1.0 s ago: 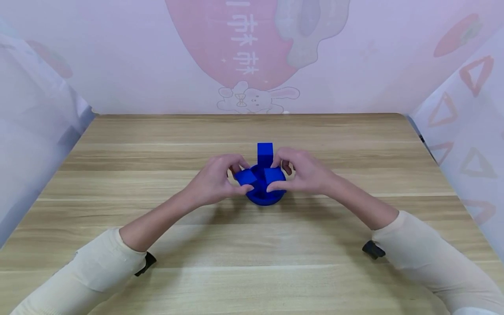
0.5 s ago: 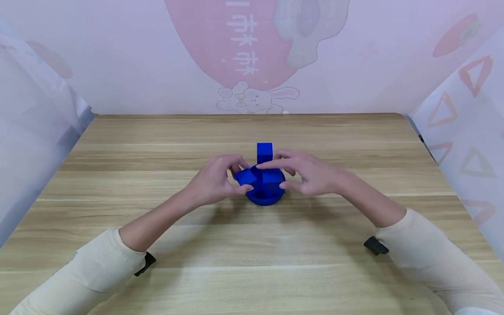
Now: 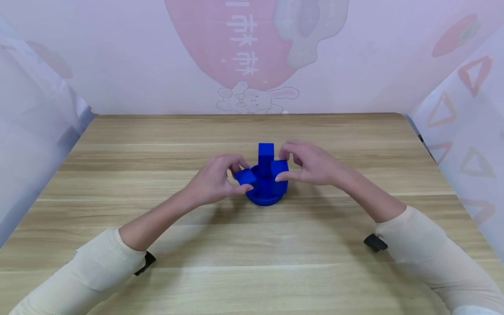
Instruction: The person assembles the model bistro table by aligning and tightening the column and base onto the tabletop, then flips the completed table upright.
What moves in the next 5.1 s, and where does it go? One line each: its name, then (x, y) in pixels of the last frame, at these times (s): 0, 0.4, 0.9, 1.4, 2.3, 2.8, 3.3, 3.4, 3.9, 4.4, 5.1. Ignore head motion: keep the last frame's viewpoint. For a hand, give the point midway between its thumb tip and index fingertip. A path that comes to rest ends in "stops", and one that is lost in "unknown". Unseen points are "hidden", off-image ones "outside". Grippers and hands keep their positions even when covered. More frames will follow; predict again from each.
blue square table leg: (279, 173) (282, 175) (282, 176) (283, 182) stops
right hand: (269, 172) (274, 175) (272, 173) (278, 186) (275, 181) (275, 180) (274, 181) (275, 181) (277, 174) (270, 182) (268, 184)

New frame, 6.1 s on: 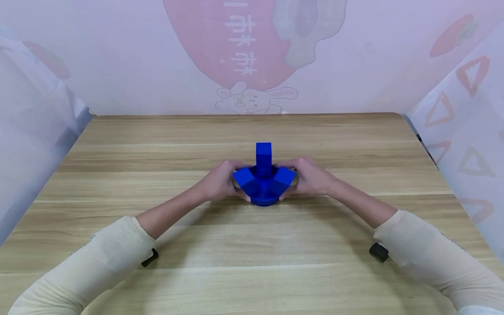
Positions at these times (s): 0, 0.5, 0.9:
blue square table leg: (282, 181) (286, 175) (288, 171)

